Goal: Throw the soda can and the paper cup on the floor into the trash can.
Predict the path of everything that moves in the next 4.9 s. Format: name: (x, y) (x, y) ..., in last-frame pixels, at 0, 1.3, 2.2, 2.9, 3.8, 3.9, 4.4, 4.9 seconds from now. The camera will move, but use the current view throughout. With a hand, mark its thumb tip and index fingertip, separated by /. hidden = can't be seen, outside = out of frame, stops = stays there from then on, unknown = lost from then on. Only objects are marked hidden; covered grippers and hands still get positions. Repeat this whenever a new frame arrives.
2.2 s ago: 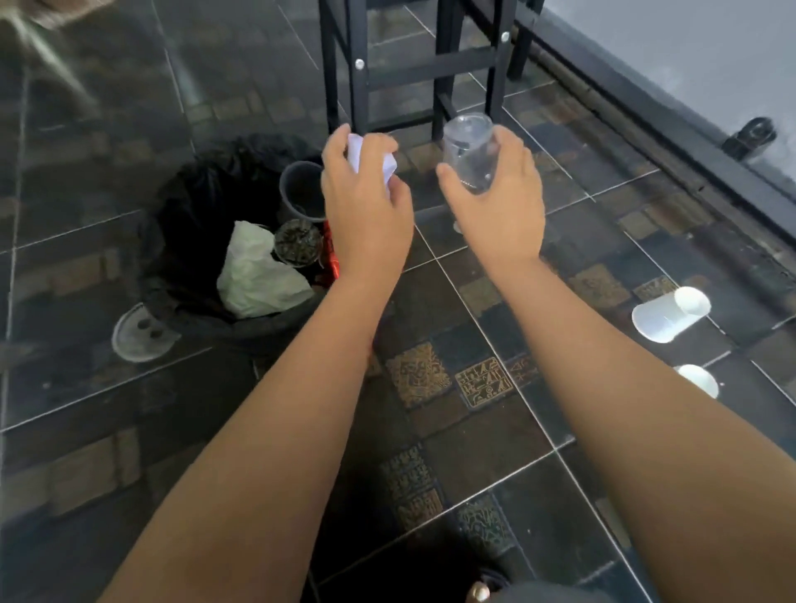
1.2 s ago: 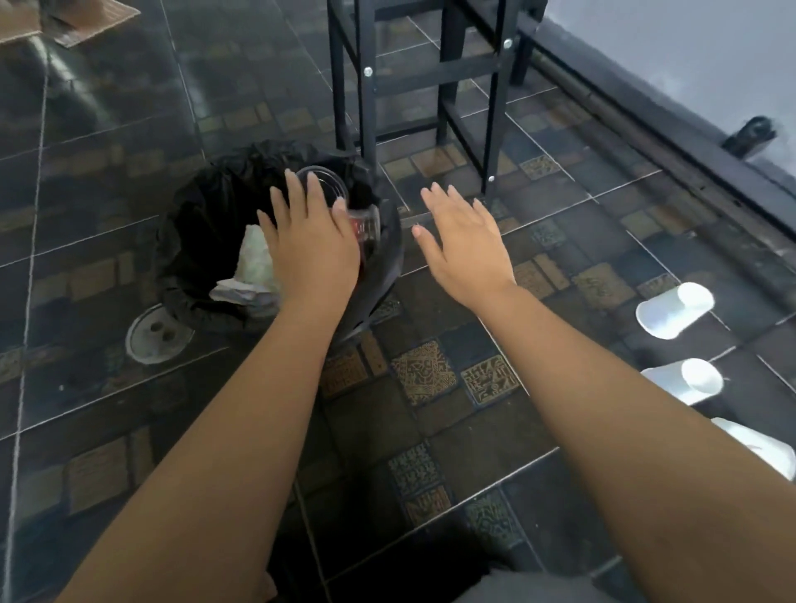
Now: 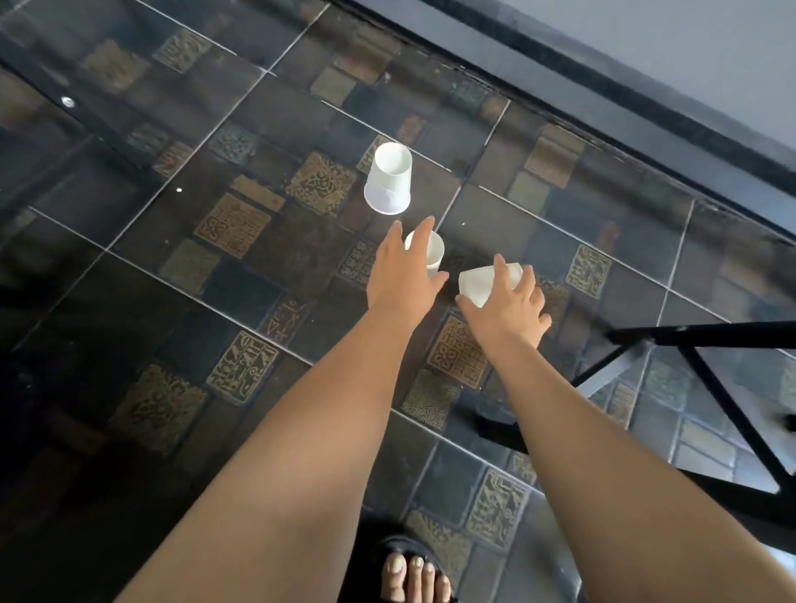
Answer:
crumpled white paper: outside outside outside outside (27, 243) hidden hidden hidden
clear plastic cup: outside outside outside outside (163, 191) (152, 185) (169, 184) (169, 184)
white paper cup: (424, 252) outside outside outside (4, 165) outside outside outside
dented white paper cup: (489, 283) outside outside outside (77, 145) (55, 137) stops
trash can with black liner: outside outside outside outside (93, 154) (84, 143) stops
left hand: (444, 272)/(427, 219) outside outside outside outside outside outside outside
right hand: (462, 295)/(502, 258) outside outside outside (265, 102)/(256, 49) (254, 95)/(248, 42) (284, 109)/(304, 91) (356, 180)/(386, 134)

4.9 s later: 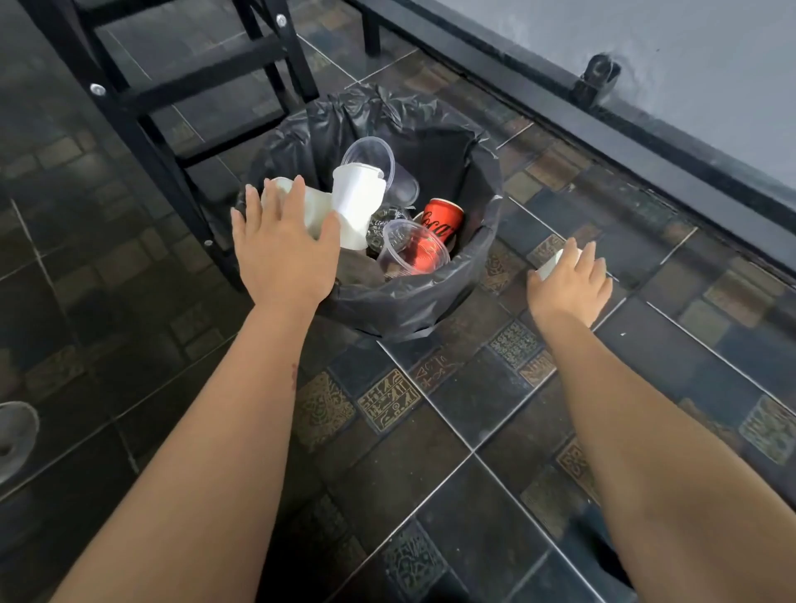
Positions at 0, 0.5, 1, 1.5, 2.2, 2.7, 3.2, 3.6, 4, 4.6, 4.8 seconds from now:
crumpled white paper: hidden hidden hidden (312, 259) (263, 285) hidden hidden hidden hidden hidden hidden
clear plastic cup: (412, 250) (412, 250) (412, 250) (412, 250) (422, 336) hidden hidden hidden hidden hidden hidden
white paper cup: (306, 204) (306, 204) (306, 204) (306, 204) (274, 211) hidden hidden hidden hidden hidden hidden
dented white paper cup: (357, 201) (357, 201) (357, 201) (357, 201) (338, 223) hidden hidden hidden hidden hidden hidden
white paper cup: (558, 266) (543, 275) (504, 87) (431, 198) (473, 246) hidden hidden hidden hidden hidden hidden
left hand: (326, 211)/(293, 176) (326, 211)/(296, 176) (329, 212)/(304, 180) (274, 179)/(259, 163) (190, 89)/(223, 117) unknown
right hand: (534, 273)/(574, 241) (539, 272)/(569, 253) (498, 113)/(560, 39) (476, 153)/(493, 136) (561, 229)/(579, 153) unknown

